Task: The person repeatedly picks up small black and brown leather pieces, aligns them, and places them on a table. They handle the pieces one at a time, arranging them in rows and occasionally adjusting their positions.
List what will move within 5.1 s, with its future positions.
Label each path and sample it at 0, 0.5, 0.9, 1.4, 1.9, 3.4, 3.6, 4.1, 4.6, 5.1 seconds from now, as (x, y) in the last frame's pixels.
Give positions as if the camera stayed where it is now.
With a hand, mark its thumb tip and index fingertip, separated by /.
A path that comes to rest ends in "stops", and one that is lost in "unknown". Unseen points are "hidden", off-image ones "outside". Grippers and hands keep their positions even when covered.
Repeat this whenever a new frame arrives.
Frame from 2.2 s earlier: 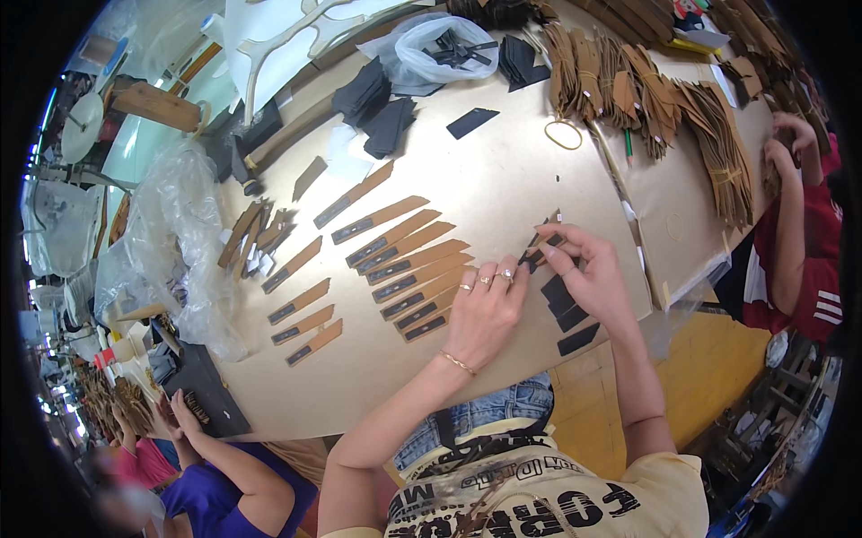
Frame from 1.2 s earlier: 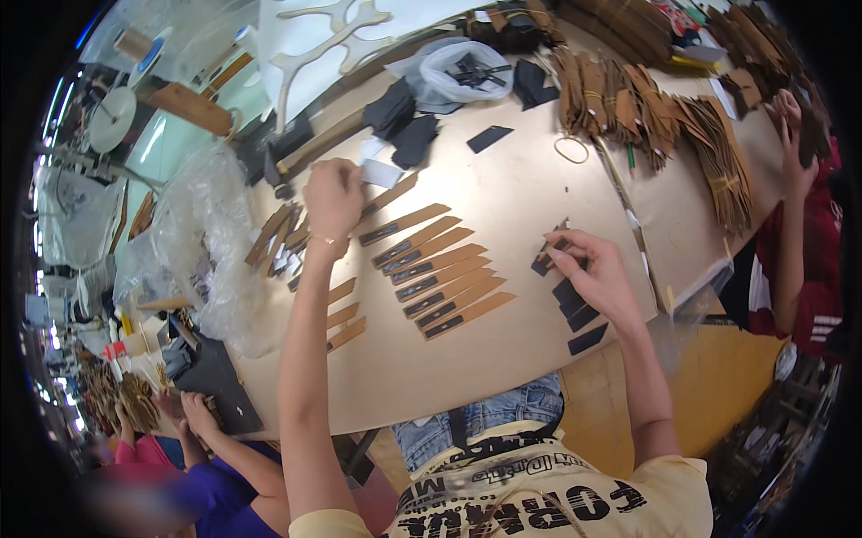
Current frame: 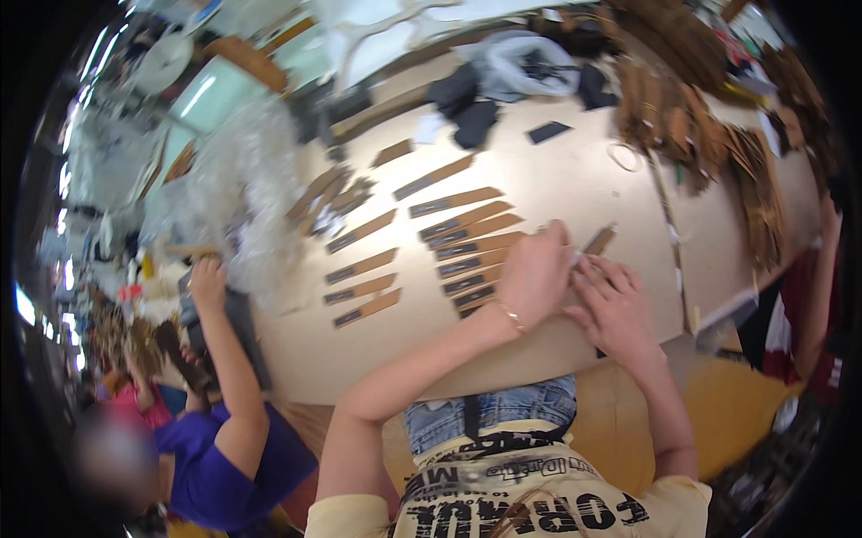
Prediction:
brown leather strip with black backing: (593, 249) (592, 260) (478, 229) (286, 222) (272, 194) (344, 194) (341, 191) hidden hidden hidden
small white paper slip: (576, 261) (590, 263) (469, 261) (273, 246) (262, 223) (331, 216) (328, 220) stops
brown leather strip with black tab: (368, 308) (368, 308) (368, 308) (368, 308) (368, 308) (368, 308) (368, 308) (376, 299) (511, 307) (517, 298)
left hand: (570, 249)/(561, 243) (537, 274)/(533, 256) (459, 240)/(462, 230) (275, 236)/(271, 221) (255, 204)/(263, 192) (335, 198)/(336, 188) (330, 193)/(326, 177) (364, 316)/(366, 304) (478, 322)/(489, 314) (491, 308)/(500, 302)
right hand: (570, 306)/(581, 276) (604, 252)/(612, 225) (495, 236)/(507, 214) (341, 183)/(346, 170) (345, 196)/(347, 191) (403, 121)/(410, 118) (457, 124)/(458, 122) (444, 392)/(442, 384) (605, 310)/(613, 286) (585, 238)/(591, 210)

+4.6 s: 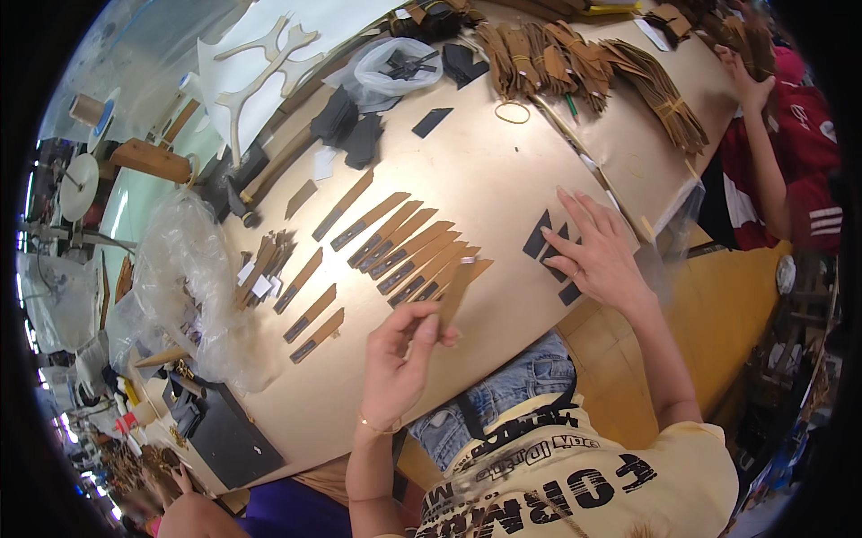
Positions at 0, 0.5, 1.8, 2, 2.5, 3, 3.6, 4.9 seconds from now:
brown leather strip with black tab: (455, 293) (458, 281) (499, 181) (490, 174) stops
black slanted leather piece: (431, 122) (431, 122) (431, 122) (431, 122) (431, 122) (431, 122) (478, 179) (479, 179)
left hand: (432, 321)/(440, 310) (438, 303)/(447, 294) (475, 234)/(479, 218) (467, 230)/(477, 205) (461, 236)/(473, 207) (461, 234)/(472, 206) (463, 245)/(476, 208) (466, 245)/(475, 211)
right hand: (554, 260)/(552, 235) (504, 202)/(500, 174) (507, 185)/(502, 160) (497, 182)/(491, 156) (493, 183)/(492, 158) (492, 182)/(492, 157) (492, 185)/(494, 158) (496, 177)/(499, 148)

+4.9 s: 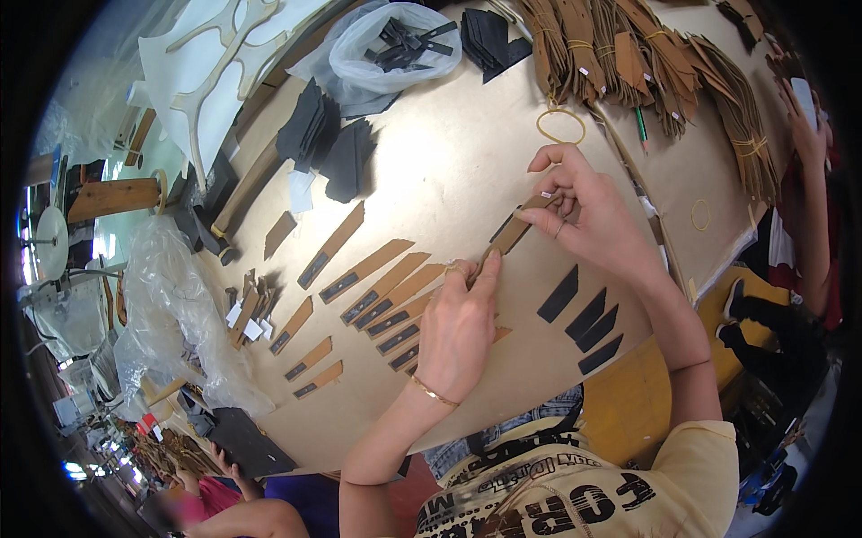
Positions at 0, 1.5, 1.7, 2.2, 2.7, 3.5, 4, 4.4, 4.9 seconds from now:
brown leather strip with black tab: (515, 229) (510, 227) (521, 216) (525, 211) (522, 209) (524, 209) (520, 210) (523, 203) (504, 228)
black slanted leather piece: (505, 225) hidden hidden (529, 219) (524, 219) (525, 221) (520, 221) (526, 213) hidden
small white paper slip: (300, 191) (300, 191) (300, 191) (300, 191) (300, 191) (309, 172) (407, 205) (508, 245) (495, 230)
left hand: (481, 293)/(496, 252) (494, 260)/(493, 241) (525, 251)/(511, 231) (519, 241)/(510, 233) (507, 237)/(500, 232) (318, 189)/(314, 192) (382, 243)/(375, 230) (470, 245)/(486, 220) (464, 234)/(481, 209)
right hand: (527, 217)/(537, 177) (528, 267)/(513, 228) (530, 241)/(526, 221) (536, 218)/(539, 207) (531, 222)/(533, 209) (540, 209)/(544, 199) (535, 211)/(539, 199) (533, 213)/(536, 201) (511, 275)/(514, 244)

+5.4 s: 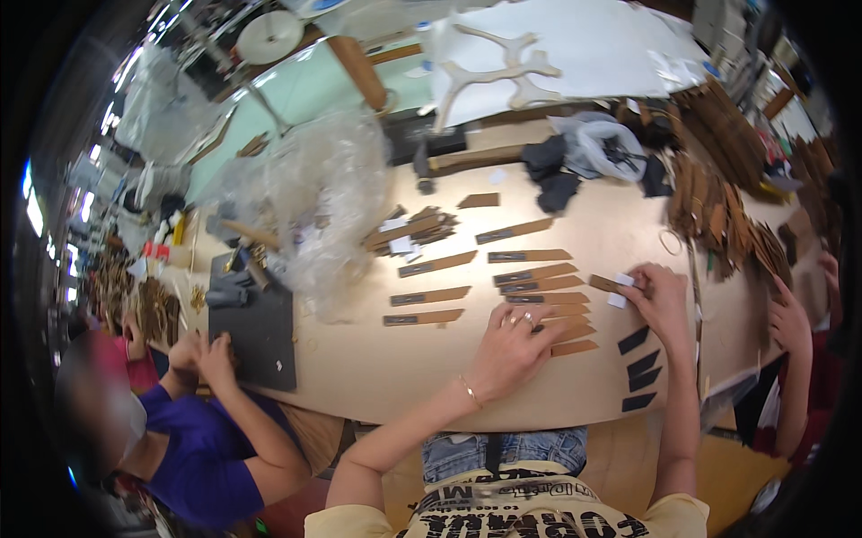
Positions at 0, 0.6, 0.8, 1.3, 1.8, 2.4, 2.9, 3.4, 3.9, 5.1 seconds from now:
brown leather strip with black tab: (616, 285) (413, 226) hidden hidden hidden hidden hidden hidden hidden hidden
small white paper slip: (620, 291) (407, 242) hidden hidden hidden hidden hidden hidden hidden hidden
bunch of white paper slips: hidden hidden hidden hidden hidden (375, 153) (494, 182) stops
left hand: (543, 343)/(563, 324) (406, 361)/(405, 343) (377, 367)/(372, 350) (390, 386)/(390, 371) (411, 380)/(415, 366) (414, 382)/(415, 366) (442, 383)/(449, 370) (466, 391)/(476, 377) (474, 397)/(487, 382) (475, 392)/(486, 376)
right hand: (624, 293)/(635, 279) (418, 224)/(430, 204) (354, 217)/(352, 210) (334, 201)/(338, 202) (322, 172)/(323, 173) (385, 142)/(392, 145) (521, 163)/(538, 162) (555, 150)/(569, 134) (535, 150)/(559, 144) (559, 189)/(578, 174)

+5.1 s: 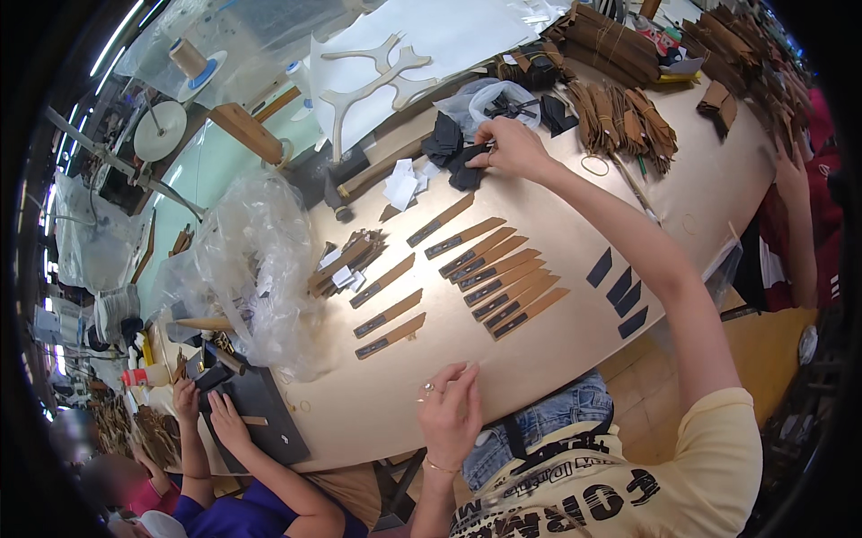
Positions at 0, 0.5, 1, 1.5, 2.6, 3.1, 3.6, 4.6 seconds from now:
stack of black leather pieces: (470, 164) (512, 247) (556, 253) (528, 247) (570, 262) (543, 250) (533, 263) (543, 251)
left hand: (472, 385)/(474, 366) (417, 274)/(452, 256) (533, 238)/(576, 250) (510, 243)/(544, 240) (561, 261)/(583, 271) (524, 259)/(552, 256) (512, 273)/(538, 266) (560, 266)/(556, 249)
right hand: (470, 165)/(482, 144) (522, 240)/(514, 222) (575, 251)/(567, 234) (597, 231)/(597, 220) (576, 279)/(582, 254) (603, 222)/(603, 210) (586, 227)/(581, 215) (583, 250)/(571, 240)

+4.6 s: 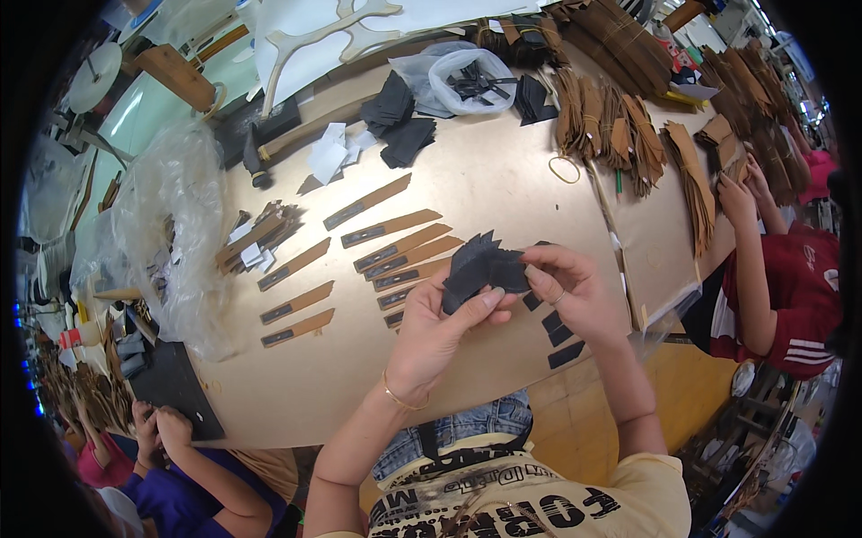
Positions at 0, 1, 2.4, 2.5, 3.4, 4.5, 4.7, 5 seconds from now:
stack of black leather pieces: (477, 272) (402, 297) (454, 288) (465, 287) (453, 276) (477, 257) (430, 261) (360, 286)
black slanted leather piece: (513, 270) (516, 221) (544, 242) stops
black slanted leather piece: hidden (452, 293) (517, 211) stops
black slanted leather piece: hidden hidden hidden hidden hidden (496, 264) (505, 234) (513, 170)
left hand: (494, 293)/(495, 268) (421, 312)/(417, 295) (429, 301)/(464, 276) (444, 301)/(473, 277) (434, 291)/(461, 269) (448, 268)/(487, 251) (406, 272)/(441, 253) (344, 301)/(367, 276)
right hand: (527, 275)/(515, 260) (540, 224)/(521, 208) (518, 246)/(506, 225) (503, 276)/(491, 253) (490, 276)/(489, 242) (509, 265)/(526, 246) (531, 240)/(548, 230) (506, 172)/(505, 152)

